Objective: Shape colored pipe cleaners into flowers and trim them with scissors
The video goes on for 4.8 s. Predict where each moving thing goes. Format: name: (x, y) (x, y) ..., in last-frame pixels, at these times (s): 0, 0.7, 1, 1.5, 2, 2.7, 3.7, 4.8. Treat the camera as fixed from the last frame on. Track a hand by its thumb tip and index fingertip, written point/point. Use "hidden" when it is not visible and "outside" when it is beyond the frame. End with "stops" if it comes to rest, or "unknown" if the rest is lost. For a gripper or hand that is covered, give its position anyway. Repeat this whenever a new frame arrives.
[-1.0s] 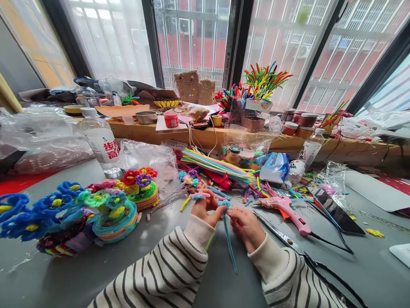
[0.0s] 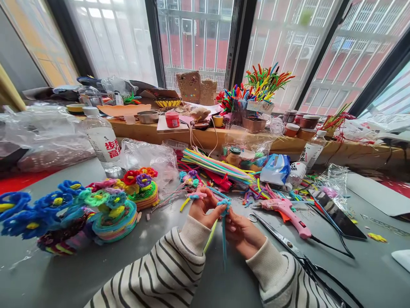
blue pipe cleaner flower: (224, 224) (224, 223) (224, 225) (225, 224) (225, 224) (225, 233) (222, 235) (214, 240)
left hand: (227, 206)/(212, 197) (227, 206)/(216, 198) (227, 207)/(217, 199) (229, 205)/(223, 208) (227, 204)/(220, 207) (231, 208)/(229, 214) (234, 216)/(231, 222) (233, 229)/(223, 227)
right hand: (229, 208)/(228, 220) (232, 206)/(230, 216) (231, 206)/(231, 215) (229, 208)/(230, 217) (227, 205)/(227, 214) (229, 203)/(231, 212) (231, 204)/(236, 219) (223, 219)/(234, 231)

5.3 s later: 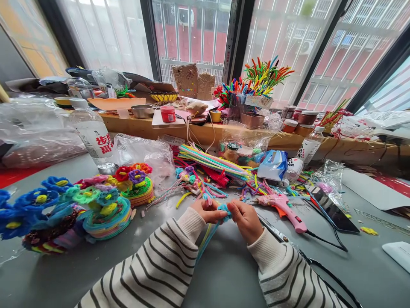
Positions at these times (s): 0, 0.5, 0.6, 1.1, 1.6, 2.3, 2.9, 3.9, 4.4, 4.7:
blue pipe cleaner flower: (215, 227) (216, 226) (214, 223) (204, 211) (207, 212) (210, 213) (218, 213) (219, 222) (218, 221) (217, 218)
small silver scissors: (250, 215) (250, 215) (250, 215) (250, 215) (243, 217) (238, 200) (235, 202) (238, 208) (237, 211) (236, 213)
left hand: (228, 214)/(221, 214) (228, 211)/(219, 211) (225, 205)/(216, 206) (210, 189)/(200, 192) (215, 189)/(208, 192) (216, 192)/(210, 194) (215, 194)/(213, 192) (222, 201)/(217, 202) (223, 201)/(219, 202) (220, 196)/(214, 198)
right hand: (228, 203)/(233, 220) (232, 201)/(232, 218) (233, 200)/(231, 217) (239, 207)/(238, 208) (254, 222)/(251, 216) (243, 209)/(243, 211) (228, 206)/(236, 205) (231, 203)/(227, 212) (223, 202)/(221, 213) (227, 201)/(221, 212)

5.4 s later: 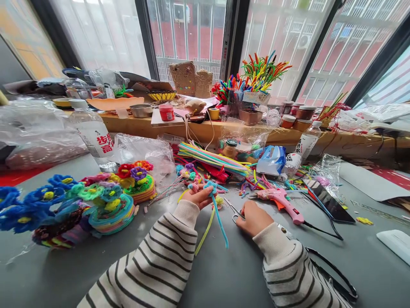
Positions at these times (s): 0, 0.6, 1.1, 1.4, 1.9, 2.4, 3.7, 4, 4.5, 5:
blue pipe cleaner flower: (216, 210) (221, 203) (221, 204) (221, 207) (190, 219) (194, 237) (192, 232) (197, 216) stops
yellow pipe cleaner flower: (209, 225) (209, 225) (209, 225) (209, 225) (209, 225) (209, 225) (210, 222) (202, 208) (206, 204) (216, 205)
small silver scissors: (234, 210) (238, 200) (227, 199) (224, 202) (232, 203) (234, 197) hidden hidden hidden (230, 198)
left hand: (214, 189)/(209, 187) (211, 186)/(206, 184) (214, 187)/(210, 187) (215, 188)/(211, 190) (206, 192)/(202, 188) (212, 223)/(197, 219) (227, 210)/(222, 213) (213, 188)/(211, 192) (212, 188)/(210, 188) (221, 197)/(219, 199)
right hand: (239, 216)/(242, 213) (241, 205)/(241, 205) (224, 209)/(228, 215) (222, 214)/(223, 221) (231, 207)/(240, 213) (237, 204)/(239, 209) (230, 204)/(226, 206) (232, 198)/(228, 190) (220, 203)/(217, 204) (215, 209)/(213, 216)

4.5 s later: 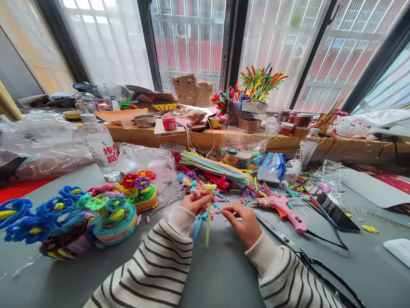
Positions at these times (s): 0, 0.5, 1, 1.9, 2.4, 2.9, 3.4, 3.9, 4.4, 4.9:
yellow pipe cleaner flower: (209, 212) (219, 214) (210, 205) (211, 201) (215, 194) (213, 193) (216, 190) (211, 192) (208, 187) (208, 189)
small silver scissors: hidden (233, 207) (236, 211) (227, 210) (226, 211) (226, 208) (227, 208) (225, 211) (224, 216) (216, 230)
left hand: (215, 196)/(212, 197) (223, 206)/(222, 208) (213, 194)/(214, 193) (212, 188)/(214, 189) (221, 198)/(219, 197) (221, 200)/(219, 198) (223, 201)/(222, 199) (218, 195)/(216, 196) (212, 190)/(213, 190) (212, 190)/(213, 188)
right hand: (222, 212)/(219, 213) (217, 218)/(216, 225) (243, 215)/(243, 215) (220, 216)/(224, 223) (216, 217)/(222, 227) (218, 216)/(222, 226) (217, 216)/(220, 226) (216, 216)/(216, 226) (223, 225)/(223, 240) (221, 246)/(216, 262)

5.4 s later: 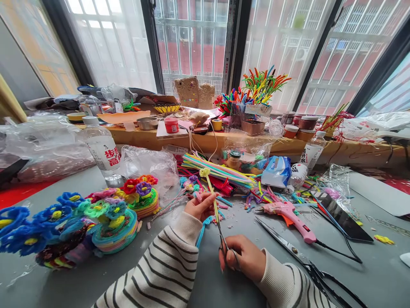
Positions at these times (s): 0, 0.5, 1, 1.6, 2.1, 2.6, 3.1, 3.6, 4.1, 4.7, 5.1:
yellow pipe cleaner flower: (212, 193) (211, 193) (213, 194) (207, 190) (204, 189) (208, 191) (209, 190) (204, 190) (210, 192) (209, 191) (207, 190)
right hand: (225, 251)/(223, 273) (230, 254)/(223, 276) (231, 255)/(224, 276) (224, 246)/(226, 268) (218, 248)/(231, 263) (223, 251)/(225, 267) (222, 250)/(229, 262) (218, 244)/(232, 259) (222, 252)/(227, 265) (221, 249)/(230, 261) (219, 246)/(230, 260)

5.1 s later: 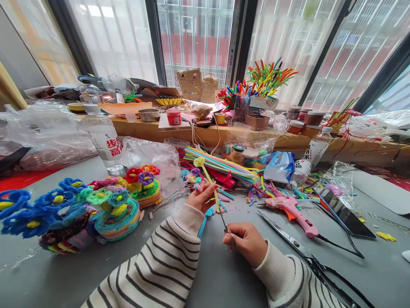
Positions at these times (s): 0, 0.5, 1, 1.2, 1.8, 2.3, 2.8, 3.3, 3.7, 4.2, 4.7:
yellow pipe cleaner flower: (209, 181) (211, 181) (215, 184) (222, 187) (214, 188) (216, 188) (212, 185) (212, 187) (218, 191) (213, 186) (217, 189)
small silver scissors: (224, 224) (225, 227) (239, 206) (239, 209) (226, 231) stops
left hand: (216, 186)/(216, 186) (218, 186)/(218, 188) (222, 192)/(223, 193) (228, 197)/(228, 198) (218, 188)/(219, 189) (221, 190)/(221, 192) (217, 187)/(218, 189) (215, 186)/(216, 188) (222, 192)/(221, 195) (218, 188)/(217, 190) (221, 192)/(220, 193)
right hand: (221, 237)/(232, 251) (223, 238)/(231, 253) (235, 215)/(232, 230) (228, 218)/(227, 226) (232, 246)/(222, 265) (228, 247)/(231, 262) (217, 242)/(235, 252) (230, 241)/(224, 260) (228, 247)/(226, 262) (219, 239)/(234, 252) (227, 242)/(229, 260)

